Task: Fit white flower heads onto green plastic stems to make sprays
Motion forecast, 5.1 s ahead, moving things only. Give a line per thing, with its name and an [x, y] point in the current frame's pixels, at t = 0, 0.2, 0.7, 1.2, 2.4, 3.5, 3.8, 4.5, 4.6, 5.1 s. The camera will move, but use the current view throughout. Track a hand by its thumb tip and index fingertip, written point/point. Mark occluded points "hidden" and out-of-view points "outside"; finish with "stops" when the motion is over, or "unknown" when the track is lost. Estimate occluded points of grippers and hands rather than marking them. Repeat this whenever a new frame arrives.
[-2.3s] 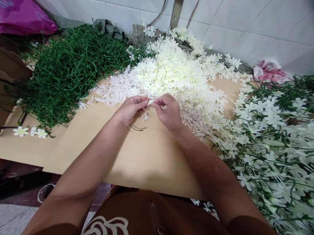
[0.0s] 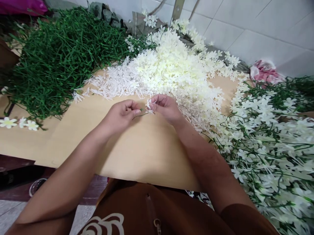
green plastic stem with white flower: [141, 114] [144, 104] [137, 120] [136, 121] [134, 120] [135, 120] [135, 121] [138, 123] [138, 124] [135, 119]
white flower head: [149, 105] [151, 102] [151, 103] [147, 107] [147, 108] [148, 105] [149, 107] [148, 111] [148, 111] [155, 105]
left hand: [141, 112]/[139, 113] [148, 106]/[145, 106] [149, 107]/[146, 107] [146, 110]/[143, 111] [151, 104]/[143, 113] [150, 103]/[143, 113] [152, 103]/[143, 115] [151, 107]/[142, 116] [151, 108]/[142, 116] [147, 98]/[145, 112]
right hand: [148, 105]/[151, 105] [151, 103]/[153, 104] [150, 104]/[153, 106] [142, 110]/[151, 109] [145, 110]/[151, 108] [147, 109]/[149, 107] [147, 110]/[151, 108] [145, 113]/[152, 109] [145, 114]/[151, 110] [153, 103]/[157, 101]

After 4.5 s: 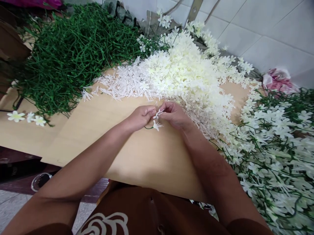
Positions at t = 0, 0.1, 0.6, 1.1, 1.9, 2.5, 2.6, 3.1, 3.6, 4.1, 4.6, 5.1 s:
white flower head: [158, 115] [158, 115] [167, 110] hidden hidden hidden hidden hidden hidden hidden hidden hidden
white flower head: hidden hidden hidden hidden hidden hidden hidden hidden hidden hidden [149, 94] [156, 99]
left hand: [162, 111]/[151, 119] [161, 112]/[151, 119] [160, 102]/[154, 115] [161, 108]/[157, 116] [159, 109]/[158, 117] [160, 106]/[156, 114] [160, 106]/[156, 114] [169, 96]/[167, 94] [150, 85]/[151, 78] [143, 81]/[143, 82] [153, 91]/[146, 90] [155, 101]/[154, 99]
right hand: [155, 117]/[161, 113] [154, 117]/[160, 113] [166, 108]/[169, 106] outside/[311, 58] [173, 91]/[172, 93] [172, 91]/[170, 92] [176, 91]/[173, 91] [170, 96]/[167, 92] [178, 91]/[181, 88] [183, 85]/[188, 86] [164, 95]/[169, 95] [156, 98]/[160, 99]

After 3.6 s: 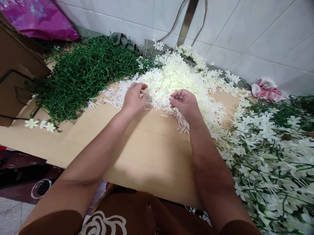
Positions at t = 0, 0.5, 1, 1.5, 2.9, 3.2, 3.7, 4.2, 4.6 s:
white flower head: hidden hidden [144, 103] [150, 107] [149, 109] [150, 111] stops
left hand: [146, 95]/[147, 90] [140, 92]/[141, 93] [147, 101]/[141, 100] [150, 109]/[149, 107] [153, 109]/[147, 109] [153, 110]/[148, 110] [101, 88]/[99, 83] [90, 87]/[88, 87] [90, 78]/[90, 80]
right hand: [170, 100]/[172, 97] [172, 95]/[177, 96] [154, 103]/[160, 103] [150, 106]/[154, 107] [151, 110]/[150, 112] [149, 111]/[152, 110] stops

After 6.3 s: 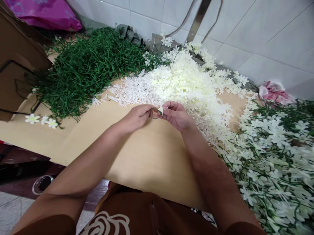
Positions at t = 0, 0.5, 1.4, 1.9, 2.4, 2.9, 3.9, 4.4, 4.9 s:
white flower head: [160, 110] [159, 109] [156, 110] [155, 112] [154, 113] [155, 112] [158, 115] [161, 127] [155, 125]
green plastic stem: [153, 117] [152, 114] [149, 119] [150, 122] [152, 122] [152, 123] [152, 127] [146, 135] [142, 136]
left hand: [151, 112]/[158, 114] [156, 107]/[151, 115] [159, 105]/[151, 112] [155, 109]/[150, 116] [155, 110]/[151, 116] [157, 110]/[151, 116] [160, 112]/[152, 120] [159, 127]/[153, 132] [150, 118]/[146, 123]
right hand: [163, 110]/[164, 109] [162, 110]/[164, 108] [155, 109]/[160, 109] [151, 113]/[158, 114] [151, 112]/[157, 113] [152, 113]/[158, 112] [155, 117]/[161, 115] [169, 117]/[170, 114] [158, 112]/[157, 115]

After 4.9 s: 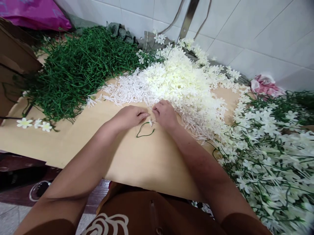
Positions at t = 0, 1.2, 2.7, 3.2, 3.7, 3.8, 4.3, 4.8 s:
left hand: [147, 116]/[144, 121] [158, 98]/[159, 97] [157, 96]/[155, 93] [161, 100]/[162, 99] [161, 99]/[161, 98] [161, 99]/[161, 98] [161, 97]/[158, 97] [164, 101]/[160, 97]
right hand: [155, 110]/[153, 113] [169, 98]/[171, 101] [167, 97]/[169, 98] [167, 95]/[168, 98] [166, 96]/[166, 98] [165, 97]/[165, 99] [161, 99]/[163, 102] [164, 100]/[164, 103]

